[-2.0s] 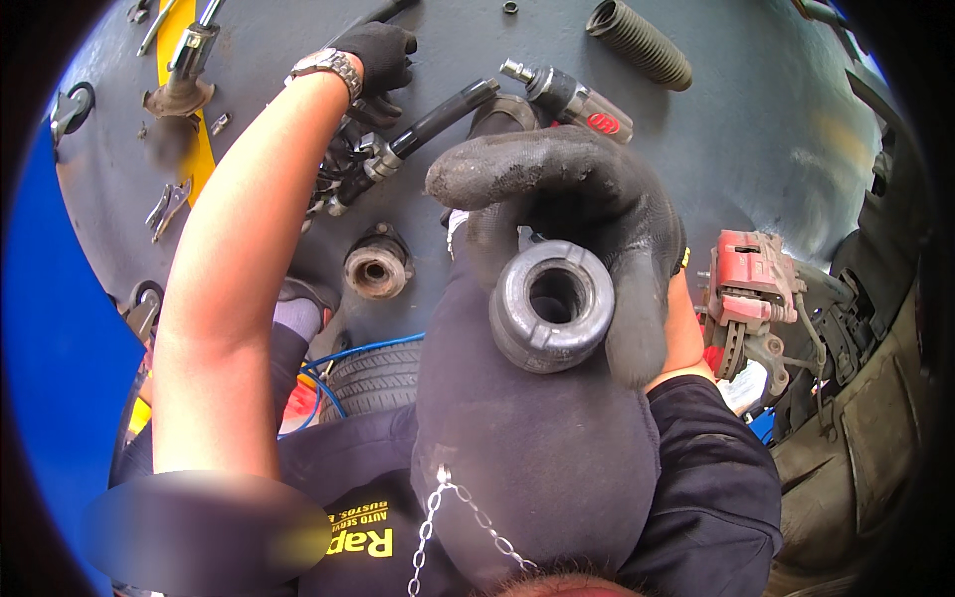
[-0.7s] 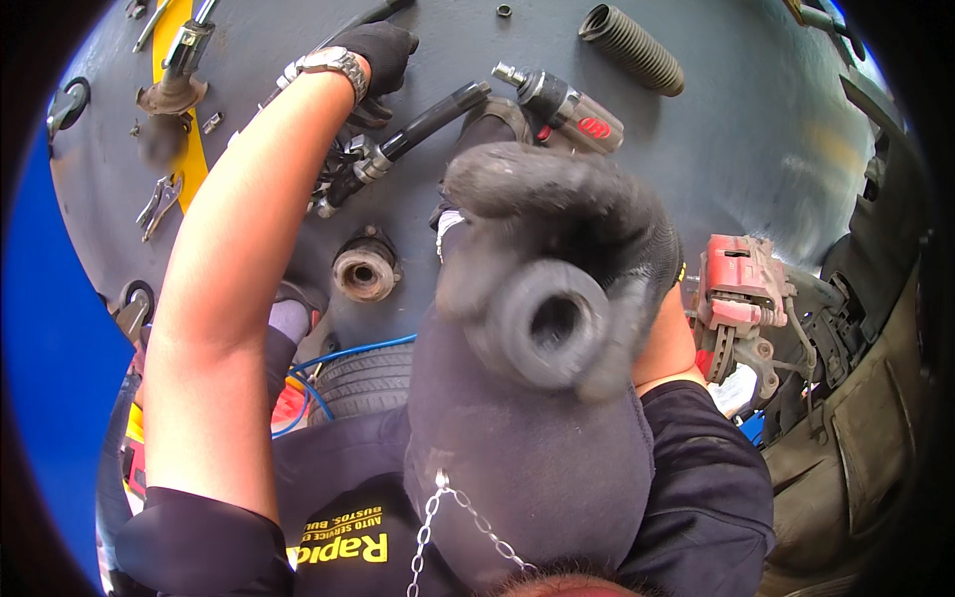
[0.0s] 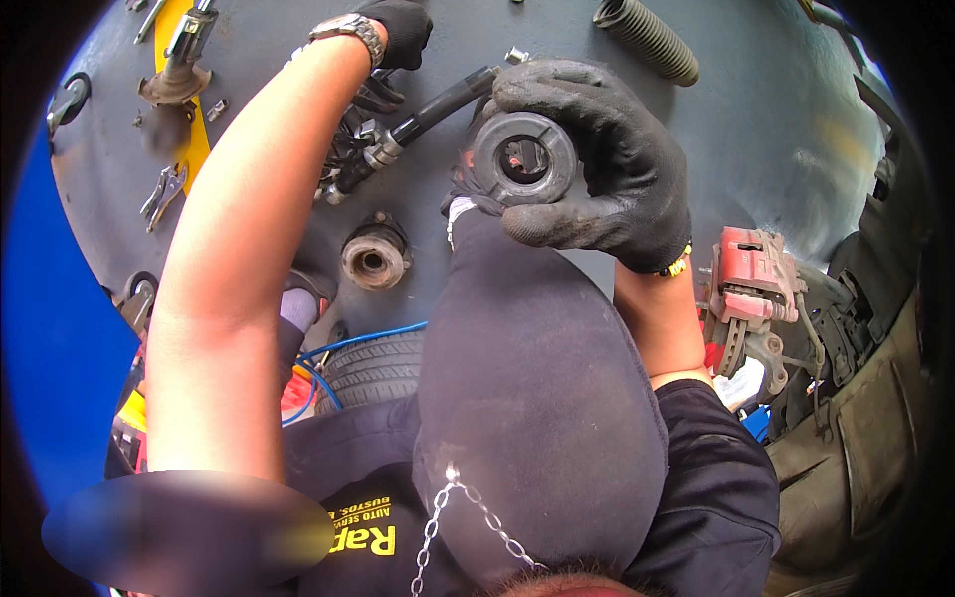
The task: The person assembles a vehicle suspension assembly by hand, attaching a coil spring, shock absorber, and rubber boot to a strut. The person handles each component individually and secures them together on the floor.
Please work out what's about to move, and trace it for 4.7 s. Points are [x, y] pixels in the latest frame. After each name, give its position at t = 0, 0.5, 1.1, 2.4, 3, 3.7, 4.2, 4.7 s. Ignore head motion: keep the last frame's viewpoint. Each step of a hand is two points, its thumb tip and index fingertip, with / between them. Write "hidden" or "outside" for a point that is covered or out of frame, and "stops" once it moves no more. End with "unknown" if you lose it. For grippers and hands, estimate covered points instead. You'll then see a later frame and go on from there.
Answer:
black rubber bump stop: [525, 160] [563, 117] [534, 138] [491, 130] [499, 137] [502, 181] [518, 180] [541, 141]
left hand: [408, 58]/[398, 57] [482, 5]/outside [498, 127]/[495, 76] [485, 175]/[467, 106] [483, 196]/[491, 139] [477, 243]/[475, 201] [474, 230]/[480, 201] [471, 235]/[503, 171]
right hand: [496, 233]/[512, 97] [519, 168]/[576, 66] [490, 207]/[541, 86] [521, 135]/[487, 73] [521, 188]/[512, 93] [511, 235]/[485, 126] [526, 223]/[491, 124] [527, 158]/[509, 97]

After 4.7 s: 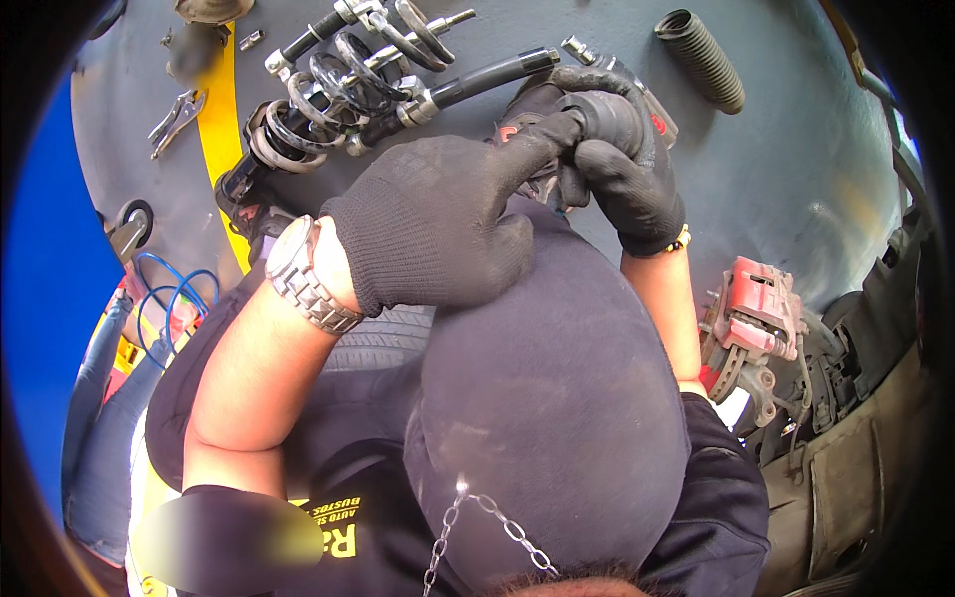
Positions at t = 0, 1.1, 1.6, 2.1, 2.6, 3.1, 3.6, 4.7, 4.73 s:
black rubber bump stop: [600, 128] [603, 160] [611, 182] [589, 158] [614, 158] [632, 141] [619, 178] [462, 18] [457, 14]
small dark ring insert: hidden hidden hidden hidden [594, 152] [507, 139] [483, 179] [517, 203] [515, 196]
left hand: [511, 206]/[553, 149] [529, 219]/[575, 180] [534, 230]/[578, 186] [541, 226]/[559, 172] [555, 251]/[585, 181] [480, 176]/[494, 144] [478, 221]/[472, 204] [514, 238]/[514, 228] [518, 236]/[516, 224]
right hand: [584, 141]/[572, 79] [599, 187]/[571, 107] [678, 144]/[561, 128] [592, 172]/[569, 117] [569, 188]/[599, 95] [584, 178]/[620, 84] [534, 234]/[606, 96] [474, 25]/[467, 4] [471, 24]/[464, 5]

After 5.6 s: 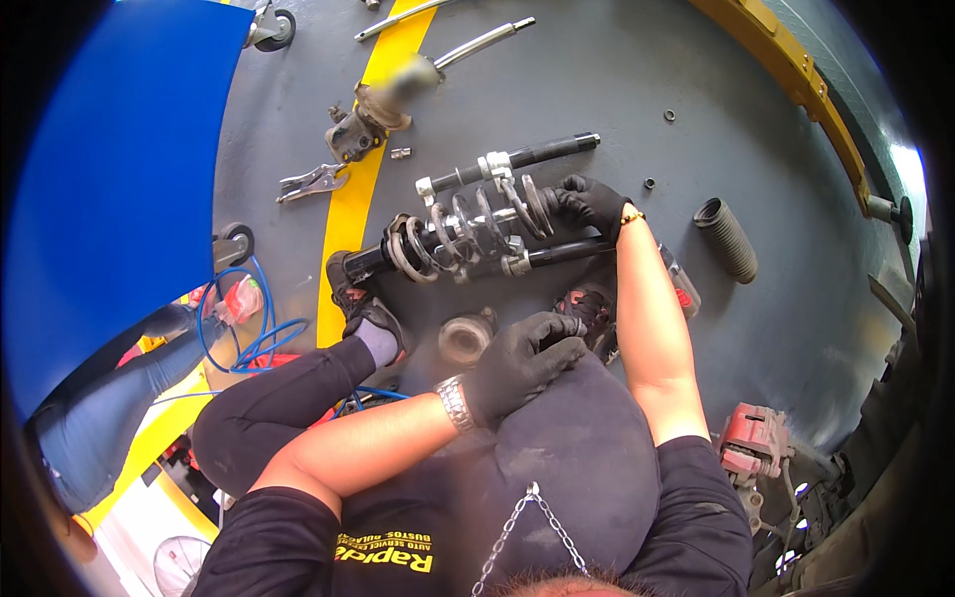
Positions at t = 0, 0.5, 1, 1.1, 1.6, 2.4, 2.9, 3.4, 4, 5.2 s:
right hand: [550, 193]/[552, 198] [541, 201]/[544, 202] [539, 218]/[527, 189] [537, 217]/[527, 188] [533, 218]/[527, 192] [540, 214]/[530, 188] [536, 217]/[527, 187] [540, 220]/[533, 191] [541, 219]/[537, 193] [551, 214]/[542, 182]

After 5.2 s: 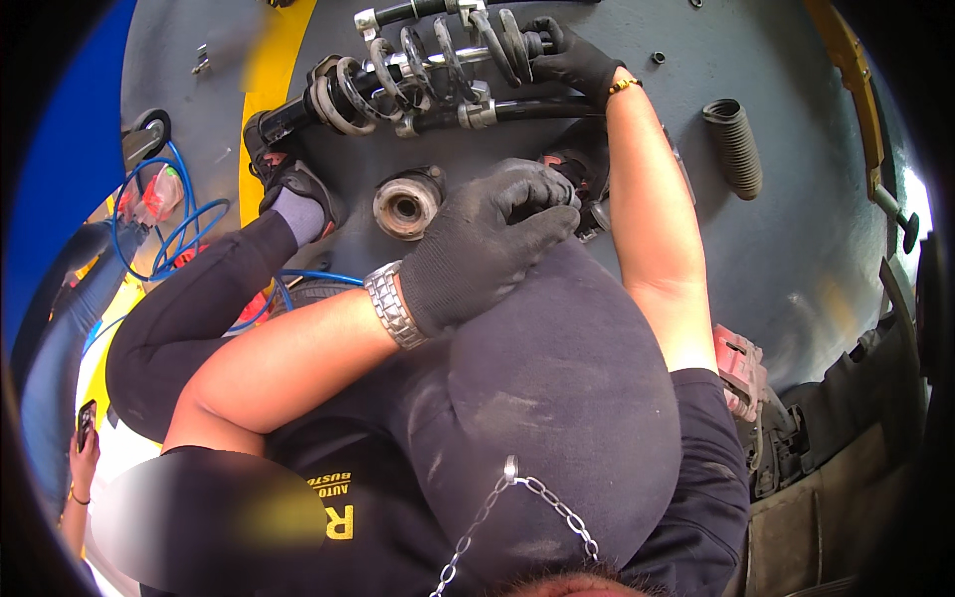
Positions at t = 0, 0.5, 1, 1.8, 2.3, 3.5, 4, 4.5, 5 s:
black rubber bump stop: [530, 45] [530, 44] [546, 44] [551, 44] hidden [733, 110] [659, 113] hidden hidden
ribbed rubber dust boot: [734, 148] [734, 148] [734, 148] [734, 148] [767, 164] [706, 127] [626, 102] [634, 114] [616, 109]
small dark ring insert: [570, 196] [578, 204] [574, 207] hidden hidden [779, 59] outside hidden hidden
left hand: [568, 229]/[563, 219] [566, 240]/[581, 229] [567, 231]/[567, 219] [555, 197]/[553, 169] [527, 33]/[553, 4] [714, 144]/[795, 57] [666, 151]/[699, 3] [631, 140]/[629, 92] [576, 105]/[577, 77]
right hand: [529, 67]/[521, 33] [524, 67]/[519, 33] [522, 69]/[521, 23] [726, 177]/[766, 168] [749, 210]/[763, 183] [720, 176]/[702, 79] [657, 143]/[652, 70] [586, 119]/[596, 71] [558, 60]/[550, 17]

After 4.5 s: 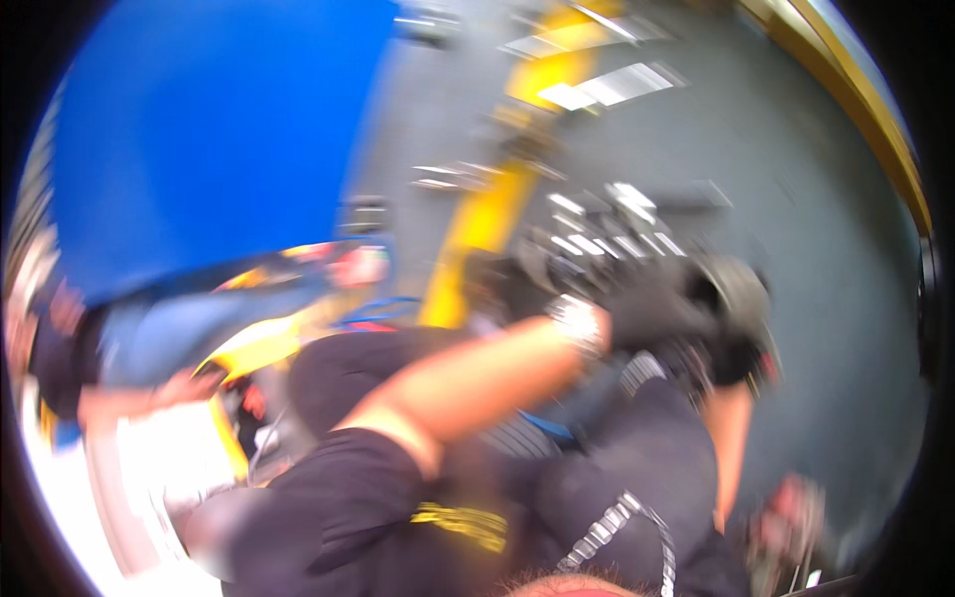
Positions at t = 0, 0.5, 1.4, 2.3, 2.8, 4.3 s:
ribbed rubber dust boot: [731, 306] [723, 306] [760, 316] [684, 339] [665, 360] [717, 319]
left hand: [721, 323]/[726, 293] [697, 300]/[700, 278] [745, 342]/[734, 254] [663, 280]/[675, 249] [690, 318]/[695, 270] [672, 257]/[687, 233]
right hand: [703, 309]/[712, 274] [690, 268]/[689, 234] [693, 285]/[697, 251] [716, 329]/[733, 290] [733, 317]/[708, 293] [677, 360]/[769, 289]

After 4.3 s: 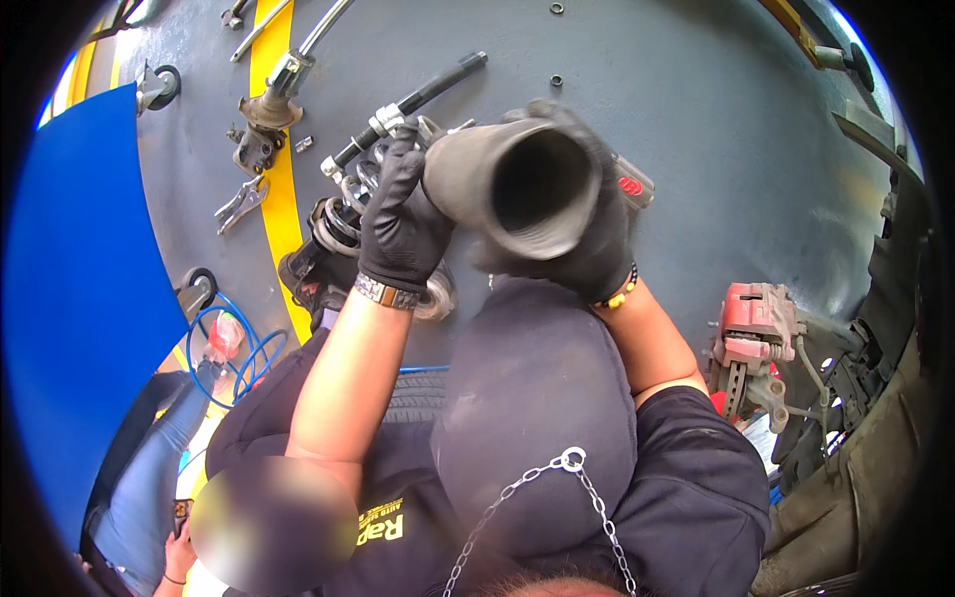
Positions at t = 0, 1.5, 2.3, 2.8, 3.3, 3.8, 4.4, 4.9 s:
black rubber bump stop: hidden [609, 165] [589, 217] [477, 224] [525, 190] hidden hidden hidden
ribbed rubber dust boot: [510, 182] [324, 178] [439, 188] [459, 199] [491, 185] [501, 199] [528, 185] [449, 154]
left hand: [410, 158]/[427, 119] [332, 157]/[325, 134] [386, 148]/[411, 136] [439, 142]/[464, 138] [454, 135]/[479, 131] [449, 124]/[477, 120] [437, 123]/[470, 110] [487, 173]/[474, 139]
right hand: [474, 261]/[530, 115] [668, 165]/[611, 110] [571, 307]/[629, 134] [486, 291]/[492, 195] [514, 264]/[502, 228] [493, 285]/[509, 219] [573, 306]/[609, 212] [525, 301]/[555, 217]

